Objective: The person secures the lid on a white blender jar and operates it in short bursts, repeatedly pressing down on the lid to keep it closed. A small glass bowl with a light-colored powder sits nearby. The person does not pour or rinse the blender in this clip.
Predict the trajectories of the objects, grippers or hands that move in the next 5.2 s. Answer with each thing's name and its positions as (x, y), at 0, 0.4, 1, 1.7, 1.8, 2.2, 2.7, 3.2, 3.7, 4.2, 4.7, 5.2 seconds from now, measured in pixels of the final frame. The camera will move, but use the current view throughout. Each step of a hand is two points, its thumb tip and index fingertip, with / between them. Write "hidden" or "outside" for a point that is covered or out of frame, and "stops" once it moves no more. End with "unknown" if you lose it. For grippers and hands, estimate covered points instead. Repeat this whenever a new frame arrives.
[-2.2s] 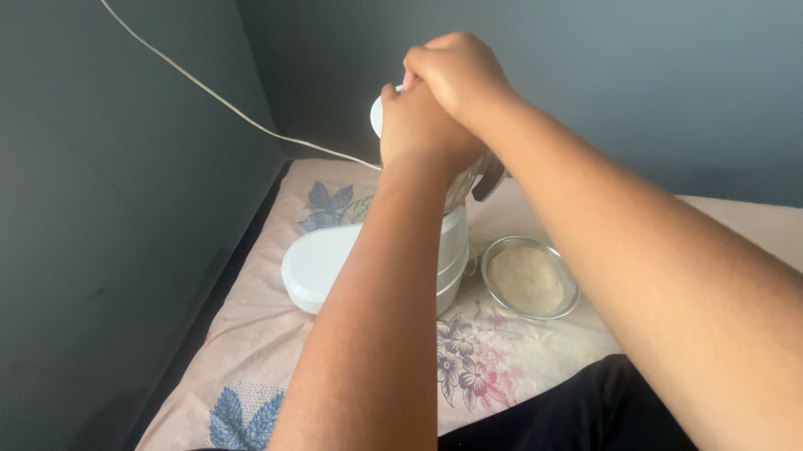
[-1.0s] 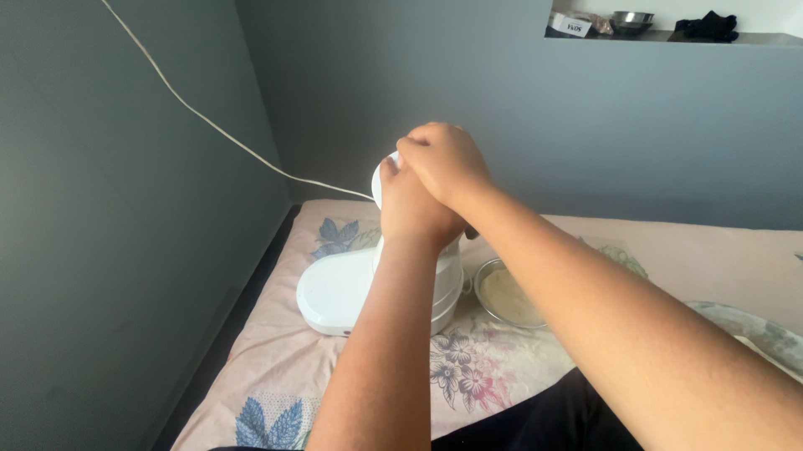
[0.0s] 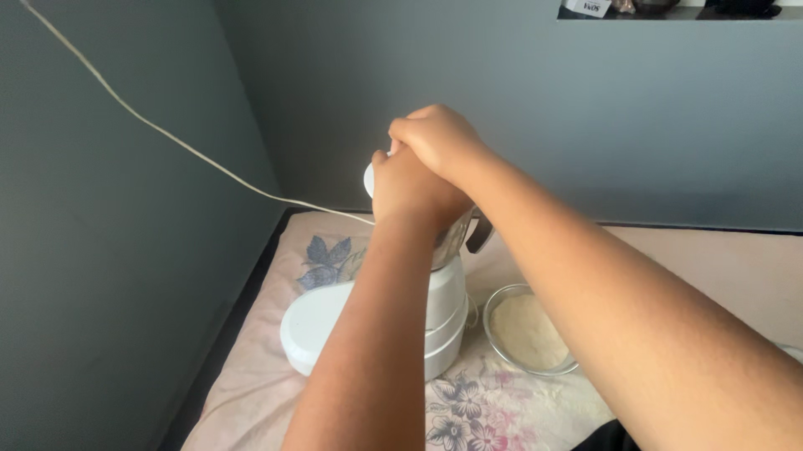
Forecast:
white blender jar lid: (420, 180) (422, 178) (422, 191) (421, 200) (421, 198) (422, 179) (429, 169) (424, 171) (422, 183) (418, 193) (429, 164) (425, 168)
steel blender jar with black handle: (438, 243) (438, 243) (438, 243) (438, 243) (438, 243) (438, 243) (438, 243) (438, 243) (438, 243) (438, 243) (433, 234) (424, 233)
left hand: (480, 174)/(455, 151) (476, 173)/(452, 154) (473, 187)/(453, 173) (484, 196)/(455, 176) (477, 196)/(452, 172) (482, 179)/(456, 149) (488, 165)/(463, 141) (480, 166)/(456, 142) (481, 189)/(457, 169) (479, 183)/(457, 164) (452, 152)/(452, 144) (441, 137)/(425, 146)
right hand: (398, 131)/(402, 153) (398, 134)/(401, 152) (397, 149)/(401, 163) (395, 155)/(400, 170) (398, 154)/(406, 172) (401, 126)/(404, 148) (402, 116)/(402, 136) (403, 121)/(407, 142) (402, 139)/(406, 158) (441, 128)/(441, 118) (472, 144)/(463, 140) (483, 161)/(472, 136)

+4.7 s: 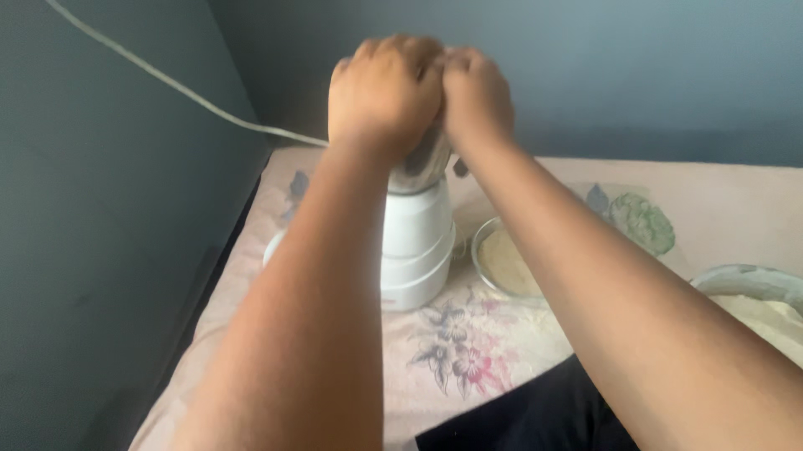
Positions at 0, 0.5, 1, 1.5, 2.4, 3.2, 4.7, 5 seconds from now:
white blender jar lid: (412, 88) (408, 94) (414, 101) (419, 106) (421, 105) (422, 120) (414, 130) (415, 138)
steel blender jar with black handle: (415, 163) (406, 163) (417, 168) (423, 180) (416, 179) (435, 194) (413, 192) (414, 196)
left hand: (435, 68)/(435, 62) (423, 54)/(407, 70) (402, 45)/(368, 72) (406, 63)/(361, 84) (405, 58)/(372, 72) (391, 83)/(365, 103) (366, 66)/(375, 106) (367, 70)/(373, 106)
right hand: (458, 65)/(449, 63) (469, 84)/(459, 58) (466, 66)/(447, 86) (476, 74)/(449, 104) (484, 82)/(458, 102) (421, 62)/(434, 82) (389, 62)/(399, 93) (395, 64)/(408, 97)

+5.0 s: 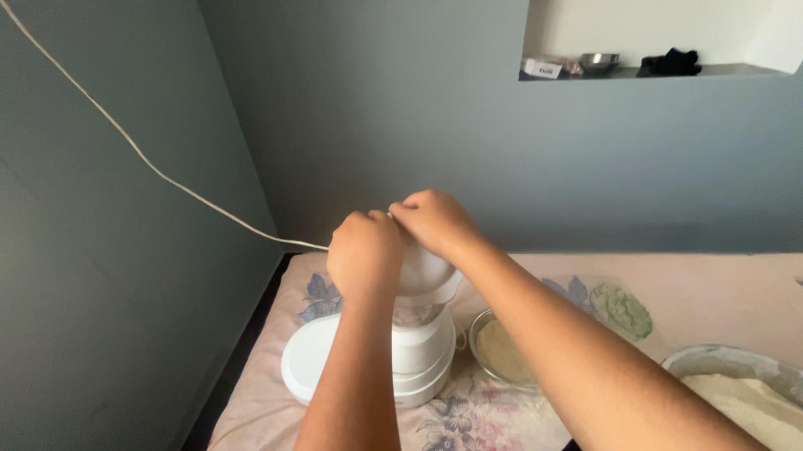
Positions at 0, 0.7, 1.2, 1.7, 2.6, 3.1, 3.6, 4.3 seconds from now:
steel blender jar with black handle: (413, 314) (411, 308) (409, 302) (411, 305) (415, 305) (430, 318) (419, 329) (417, 326)
left hand: (372, 214)/(376, 236) (378, 210)/(375, 227) (380, 209)/(374, 225) (384, 207)/(377, 224) (378, 208)/(377, 223) (382, 220)/(375, 238) (386, 212)/(384, 236) (391, 211)/(386, 235)
right hand: (393, 206)/(404, 227) (399, 201)/(407, 220) (401, 198)/(412, 222) (406, 199)/(418, 219) (406, 200)/(418, 220) (393, 212)/(401, 223) (401, 211)/(412, 230) (405, 207)/(414, 225)

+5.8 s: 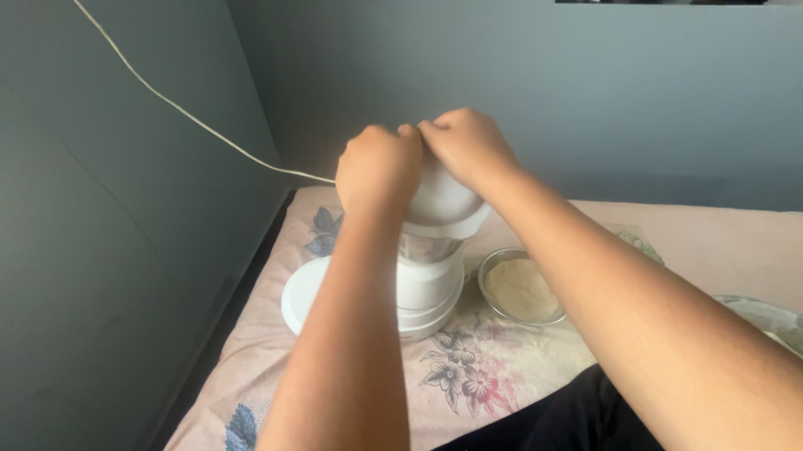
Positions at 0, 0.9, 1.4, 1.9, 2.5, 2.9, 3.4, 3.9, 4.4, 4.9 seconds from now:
white blender jar lid: (432, 188) (429, 175) (425, 164) (429, 157) (430, 159) (425, 162) (422, 168) (417, 164) (419, 131) (412, 135)
steel blender jar with black handle: (427, 248) (425, 237) (421, 225) (424, 225) (424, 229) (419, 232) (418, 237) (414, 225) (419, 187) (414, 192)
left hand: (404, 124)/(398, 154) (397, 119)/(390, 145) (407, 111)/(391, 130) (402, 107)/(390, 130) (388, 113)/(388, 141) (384, 115)/(379, 140) (381, 121)/(379, 146) (386, 113)/(377, 136) (386, 95)/(381, 105) (405, 83)/(397, 103)
right hand: (422, 121)/(432, 137) (422, 116)/(433, 135) (435, 108)/(444, 131) (431, 103)/(446, 129) (426, 104)/(443, 127) (427, 110)/(443, 135) (428, 114)/(446, 138) (425, 109)/(428, 121) (425, 87)/(429, 108) (428, 91)/(436, 104)

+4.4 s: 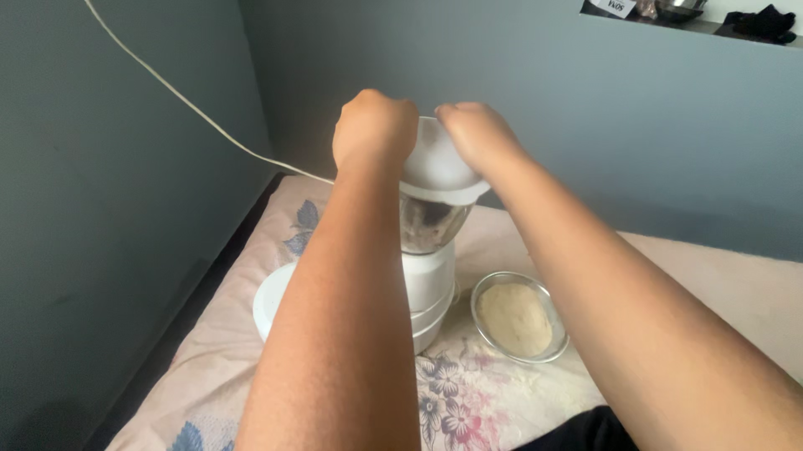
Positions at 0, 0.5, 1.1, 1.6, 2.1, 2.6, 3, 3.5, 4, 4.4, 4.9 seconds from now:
white blender jar lid: (432, 158) (423, 161) (434, 160) (430, 162) (426, 166) (435, 157) (436, 177) (439, 182) (439, 182) (436, 190) (438, 192)
steel blender jar with black handle: (427, 224) (429, 229) (434, 233) (433, 236) (434, 242) (449, 244) (433, 275) stops
left hand: (401, 114)/(393, 124) (423, 103)/(410, 124) (405, 94)/(390, 108) (383, 121)/(372, 135) (368, 133)/(370, 155) (391, 111)/(380, 129) (381, 136)/(376, 151) (378, 177)/(328, 194) (376, 162)/(374, 180) (387, 126)/(365, 161) (370, 160)/(325, 126)
right hand: (445, 111)/(445, 134) (449, 116)/(454, 131) (466, 112)/(481, 90) (468, 127)/(478, 110) (466, 119)/(457, 140) (499, 140)/(492, 150) (493, 159)/(509, 154) (479, 148)/(512, 124) (502, 191)/(550, 177) (497, 216)/(537, 199) (502, 185)/(547, 161)

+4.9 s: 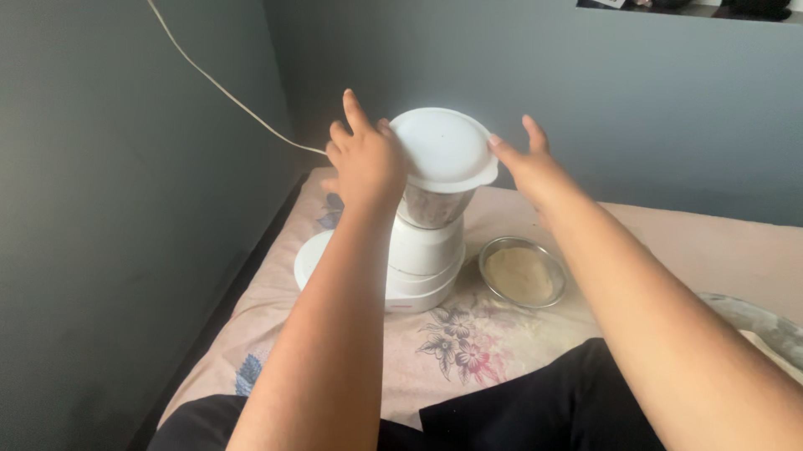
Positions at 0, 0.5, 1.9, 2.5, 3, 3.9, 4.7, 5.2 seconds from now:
white blender jar lid: (440, 148) (436, 134) (436, 140) (434, 132) (433, 135) (430, 132) (430, 122) (428, 125)
left hand: (384, 123)/(346, 97) (399, 153)/(366, 104) (395, 101)/(391, 115) (379, 119)/(352, 109) (391, 150)/(355, 138) (380, 126)/(366, 118) (394, 131)/(381, 123) (394, 132)/(394, 130)
right hand: (492, 137)/(533, 119) (461, 97)/(495, 79) (489, 141)/(499, 133) (485, 115)/(506, 111) (459, 103)/(466, 85) (483, 138)/(473, 116) (397, 96)/(435, 99) (400, 98)/(414, 89)

